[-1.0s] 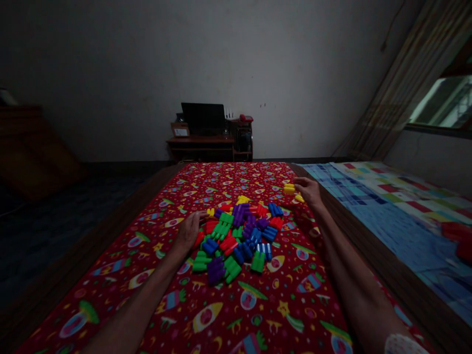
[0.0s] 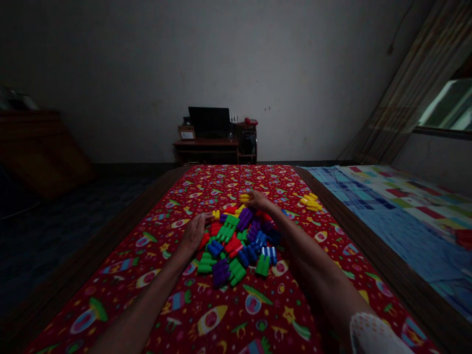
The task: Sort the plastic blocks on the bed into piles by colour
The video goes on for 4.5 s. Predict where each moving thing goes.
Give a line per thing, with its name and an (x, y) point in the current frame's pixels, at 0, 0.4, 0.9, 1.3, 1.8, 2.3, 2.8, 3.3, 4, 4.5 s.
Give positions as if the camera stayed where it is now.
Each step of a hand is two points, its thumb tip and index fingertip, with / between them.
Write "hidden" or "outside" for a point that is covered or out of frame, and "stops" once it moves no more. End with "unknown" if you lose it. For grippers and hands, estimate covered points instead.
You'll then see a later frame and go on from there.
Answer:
yellow block: (245, 198) (302, 186) (309, 201) hidden hidden hidden hidden hidden hidden hidden
yellow block: (240, 209) (240, 209) (240, 209) (240, 209) (240, 211) (292, 185) (309, 197) hidden hidden hidden
right hand: (245, 202)/(240, 200) (299, 191)/(303, 192) (314, 200)/(317, 203) (307, 185)/(305, 184) (248, 212)/(240, 207) (296, 187)/(294, 184) (318, 190)/(315, 190) (250, 217)/(245, 215) (304, 192)/(301, 190) (241, 217)/(234, 212)

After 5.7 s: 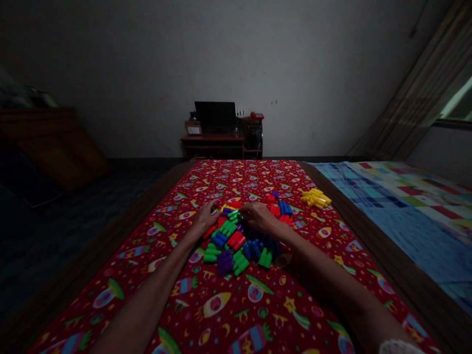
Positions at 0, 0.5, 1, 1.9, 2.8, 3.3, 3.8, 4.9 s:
small yellow block: hidden hidden (245, 198) (298, 201) hidden hidden hidden hidden
yellow block: (227, 207) (227, 207) (227, 207) (229, 211) (302, 192) hidden hidden hidden
left hand: (221, 211)/(223, 205) (225, 206)/(223, 206) (228, 207)/(230, 208) (217, 207)/(219, 214) (218, 208)/(220, 214) (219, 209)/(221, 215) (213, 205)/(217, 202) (214, 208)/(220, 209)
right hand: (249, 219)/(244, 223) (244, 213)/(238, 209) (249, 204)/(248, 202) (237, 212)/(235, 213) (309, 195)/(306, 192) (276, 195)/(272, 191) (245, 203)/(237, 206) (294, 198)/(293, 196)

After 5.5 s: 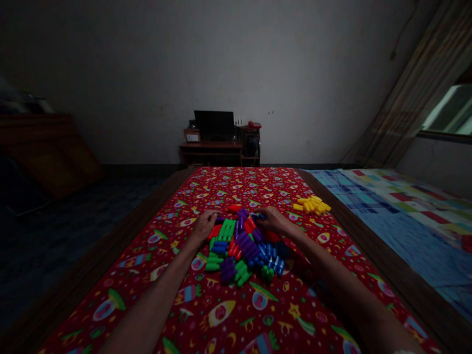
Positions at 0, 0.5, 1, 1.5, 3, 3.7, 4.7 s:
blue block: (258, 216) (249, 213) (252, 212) (275, 202) (275, 202) (275, 202) hidden
blue block: hidden hidden (231, 213) (233, 211) (277, 208) hidden hidden
left hand: (217, 215)/(222, 216) (219, 208)/(224, 209) (226, 209)/(226, 216) (231, 208)/(229, 217) (244, 235)/(248, 227) (257, 253)/(260, 253) (258, 255)/(273, 251)
right hand: (260, 223)/(254, 217) (255, 215)/(249, 204) (256, 216)/(250, 210) (260, 208)/(255, 209) (273, 231)/(268, 229) (275, 210)/(272, 212) (274, 202)/(272, 202)

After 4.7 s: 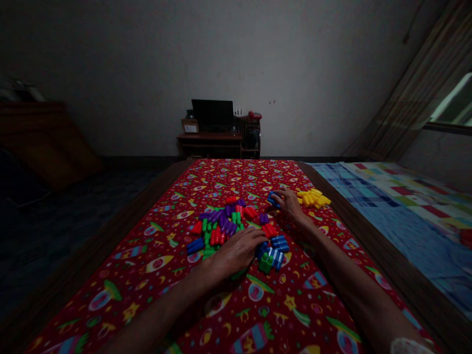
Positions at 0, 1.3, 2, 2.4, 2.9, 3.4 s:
left hand: (255, 248)/(271, 243) (265, 276)/(279, 264) (248, 266)/(256, 250) (248, 240)/(251, 235) (276, 262)/(285, 251) (252, 243)/(253, 238)
right hand: (272, 195)/(270, 195) (276, 197)/(273, 194) (269, 239)/(268, 240) (264, 236)/(260, 234) (284, 198)/(282, 199) (273, 248)/(269, 238)

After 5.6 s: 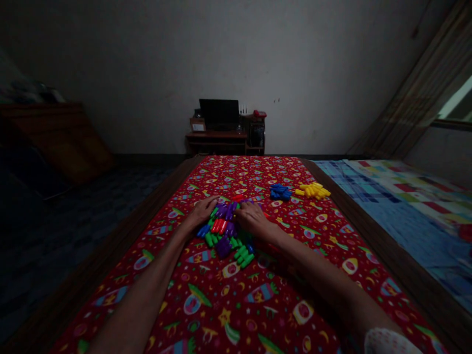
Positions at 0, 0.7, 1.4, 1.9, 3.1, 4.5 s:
yellow block: hidden (231, 216) (313, 185) hidden hidden hidden
red block: hidden hidden (262, 217) (262, 217) (255, 207) (329, 212)
right hand: (237, 218)/(236, 219) (236, 218)/(233, 216) (319, 185)/(314, 182) (286, 177)/(281, 176) (258, 211)/(250, 205) (296, 213)/(292, 210)

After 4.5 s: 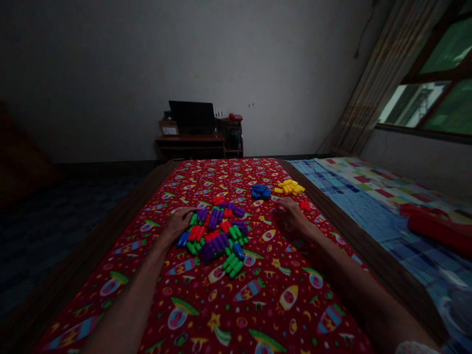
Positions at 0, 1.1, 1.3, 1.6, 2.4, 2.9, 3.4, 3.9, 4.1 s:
red block: hidden hidden (260, 215) hidden hidden hidden (224, 205) (255, 210) (287, 205)
purple block: hidden (228, 208) (255, 228) (259, 230) (257, 225) (248, 220) (246, 228) (253, 228) (253, 228)
left hand: (192, 214)/(198, 212) (192, 214)/(199, 212) (192, 214)/(199, 212) (192, 214)/(199, 213) (255, 243)/(256, 222) (245, 227)/(249, 209) (226, 208)/(229, 192) (237, 224)/(241, 210) (222, 232)/(230, 224)
right hand: (276, 210)/(272, 208) (239, 209)/(234, 213) (262, 201)/(255, 201) (261, 219)/(260, 223) (261, 223)/(255, 225) (249, 222)/(255, 216) (252, 223)/(250, 222) (262, 211)/(260, 218) (291, 204)/(295, 212)

